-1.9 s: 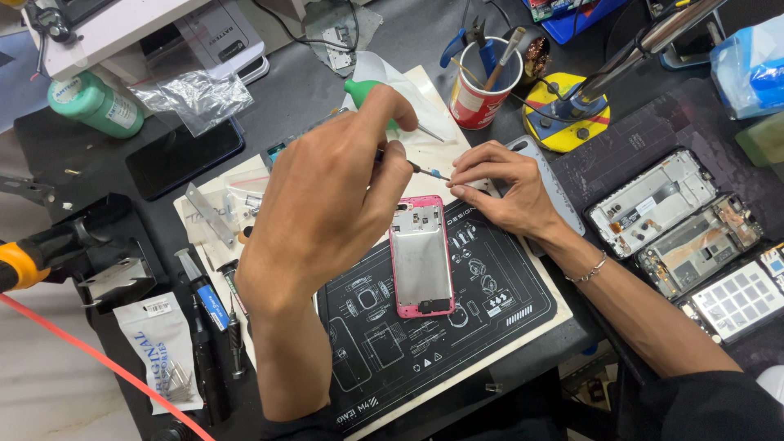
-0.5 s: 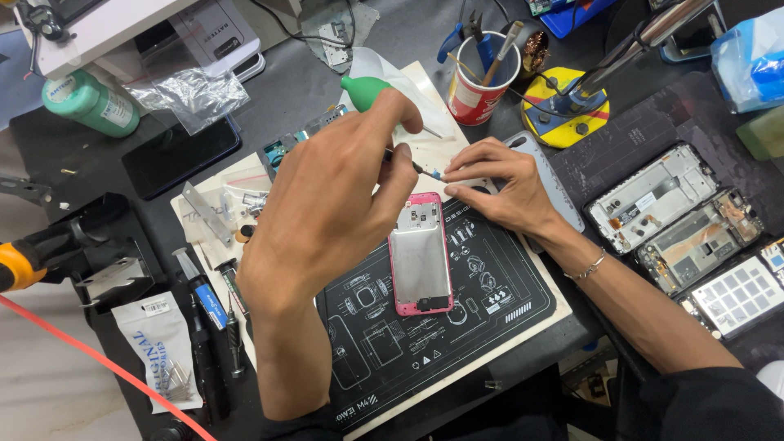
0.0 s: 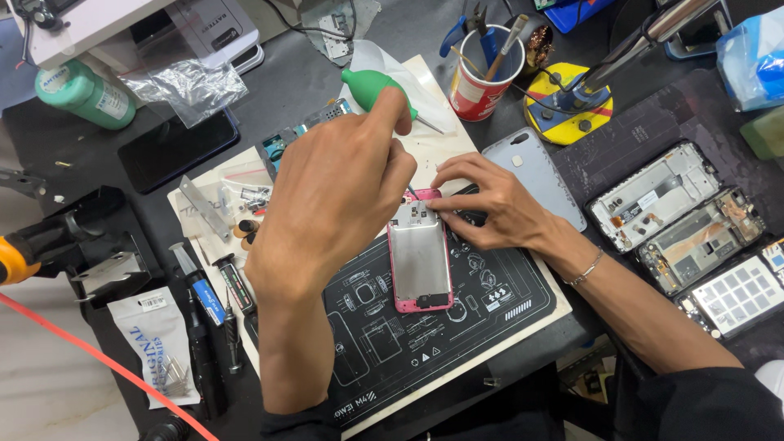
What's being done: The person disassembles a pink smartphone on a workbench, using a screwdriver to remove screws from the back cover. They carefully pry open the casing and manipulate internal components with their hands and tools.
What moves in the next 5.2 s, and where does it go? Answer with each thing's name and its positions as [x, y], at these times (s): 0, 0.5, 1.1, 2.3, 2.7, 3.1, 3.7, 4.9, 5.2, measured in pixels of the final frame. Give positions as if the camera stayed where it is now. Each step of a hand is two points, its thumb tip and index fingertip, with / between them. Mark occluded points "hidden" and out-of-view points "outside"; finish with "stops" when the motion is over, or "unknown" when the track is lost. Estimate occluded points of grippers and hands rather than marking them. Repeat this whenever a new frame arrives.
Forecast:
left hand: [400, 140]/[392, 124] [401, 141]/[396, 126] [407, 144]/[396, 133] [420, 155]/[408, 135] [430, 166]/[424, 129] [438, 162]/[418, 139] [432, 164]/[425, 128] [440, 158]/[431, 120] [411, 170]/[432, 111]

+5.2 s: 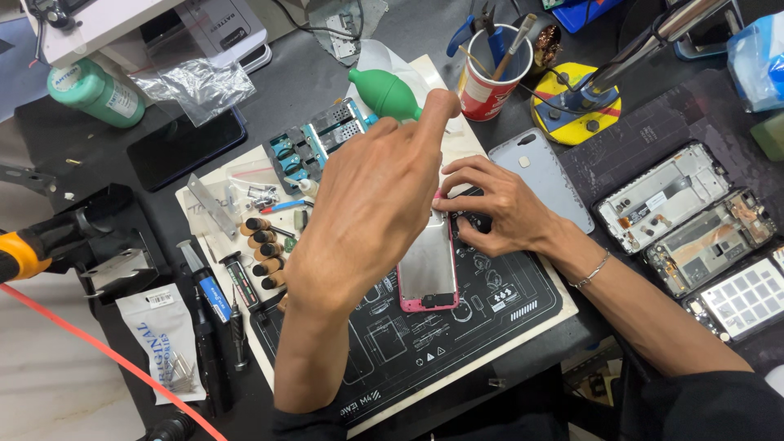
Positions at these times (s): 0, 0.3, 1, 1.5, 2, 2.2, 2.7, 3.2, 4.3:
black precision screwdriver with blue band on its shaft: hidden [419, 187] [408, 153] [414, 154] [411, 160] [410, 160] [405, 164] stops
left hand: [418, 166]/[439, 108] [417, 145]/[410, 112] [406, 126]/[394, 109] [409, 126]/[399, 109] [404, 133]/[392, 120] [403, 134]/[391, 121] [398, 136]/[389, 123] stops
right hand: [464, 226]/[438, 209] [462, 209]/[448, 196] [470, 182]/[456, 162] [460, 179]/[454, 159] [452, 183]/[453, 171] stops

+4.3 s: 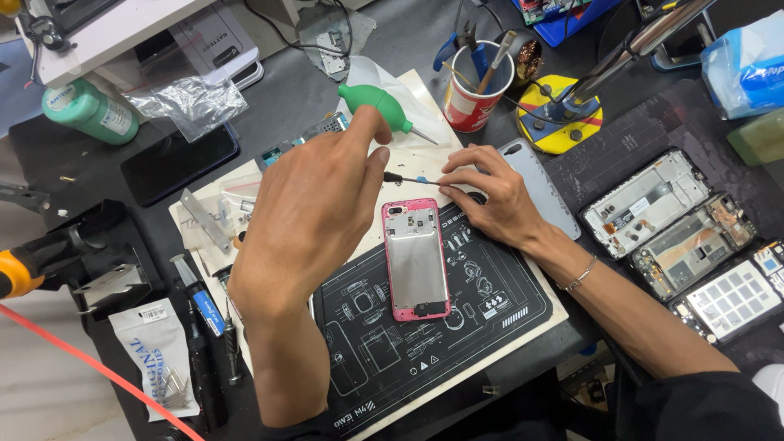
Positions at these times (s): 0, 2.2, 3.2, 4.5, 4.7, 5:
black precision screwdriver with blue band on its shaft: [393, 178] [389, 200] [403, 186] [401, 182] [386, 203] [388, 192]
left hand: [383, 150]/[373, 137] [384, 153]/[371, 138] [398, 155]/[387, 144] [392, 160]/[381, 140] [382, 159]/[372, 141] [383, 153]/[371, 138]
right hand: [444, 195]/[442, 185] [437, 220]/[435, 204] [444, 207]/[441, 196] [448, 204]/[443, 189] [444, 212]/[439, 189] [444, 213]/[440, 196]

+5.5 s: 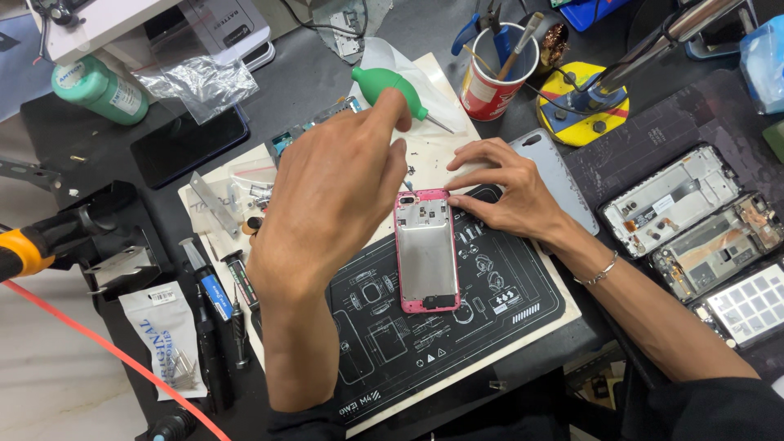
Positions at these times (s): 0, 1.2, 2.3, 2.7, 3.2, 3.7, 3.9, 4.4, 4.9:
black precision screwdriver with blue band on its shaft: [405, 184] hidden hidden hidden hidden hidden [411, 157] [414, 158] [418, 167]
left hand: [402, 140]/[394, 120] [407, 148]/[400, 124] [423, 153]/[406, 126] [416, 152]/[403, 128] [416, 149]/[403, 118] [401, 140]/[391, 115] [409, 134]/[399, 113] [414, 134]/[401, 114] [415, 137]/[403, 124]

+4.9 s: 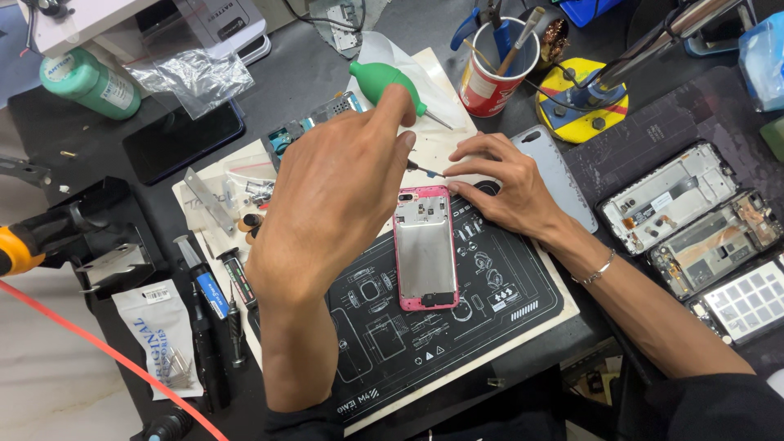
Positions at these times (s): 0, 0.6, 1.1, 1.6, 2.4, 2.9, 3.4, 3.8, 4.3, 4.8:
black precision screwdriver with blue band on its shaft: [413, 165] [417, 173] [408, 176] [403, 208] [379, 280] [427, 313] [420, 320] hidden hidden hidden
left hand: [410, 135]/[398, 122] [412, 141]/[401, 128] [404, 145]/[392, 130] [401, 172]/[388, 147] [374, 242]/[359, 226] [418, 269]/[410, 251] [411, 279]/[409, 251] [422, 303]/[426, 248] [414, 326]/[434, 270] [411, 332]/[434, 261]
right hand: [451, 190]/[446, 175] [453, 192]/[451, 181] [453, 195]/[456, 185] [446, 220]/[445, 207] [446, 272]/[432, 236] [456, 311]/[438, 290] [456, 309]/[447, 299] [460, 307]/[449, 299] [458, 308]/[441, 289] [459, 307]/[438, 287]

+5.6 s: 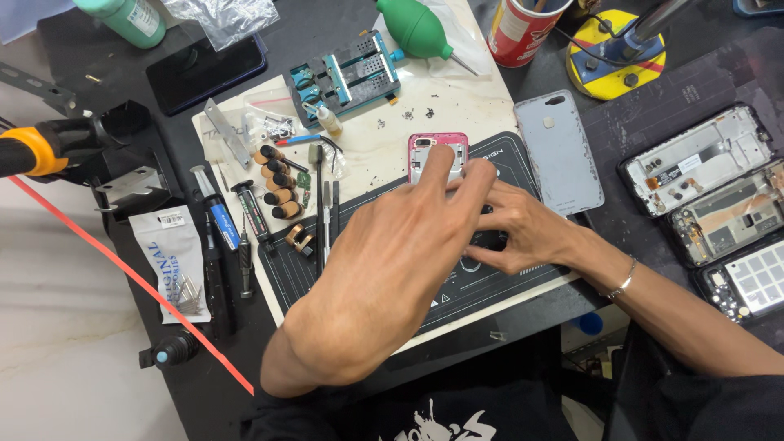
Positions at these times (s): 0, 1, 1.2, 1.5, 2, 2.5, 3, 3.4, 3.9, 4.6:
left hand: [421, 263]/[468, 177] [426, 264]/[470, 184] [433, 264]/[479, 180] [433, 269]/[483, 187] [430, 230]/[449, 165] [426, 234]/[460, 178] [411, 209]/[421, 179] [447, 191]/[429, 168] [435, 198]/[439, 176] [430, 225]/[447, 189]

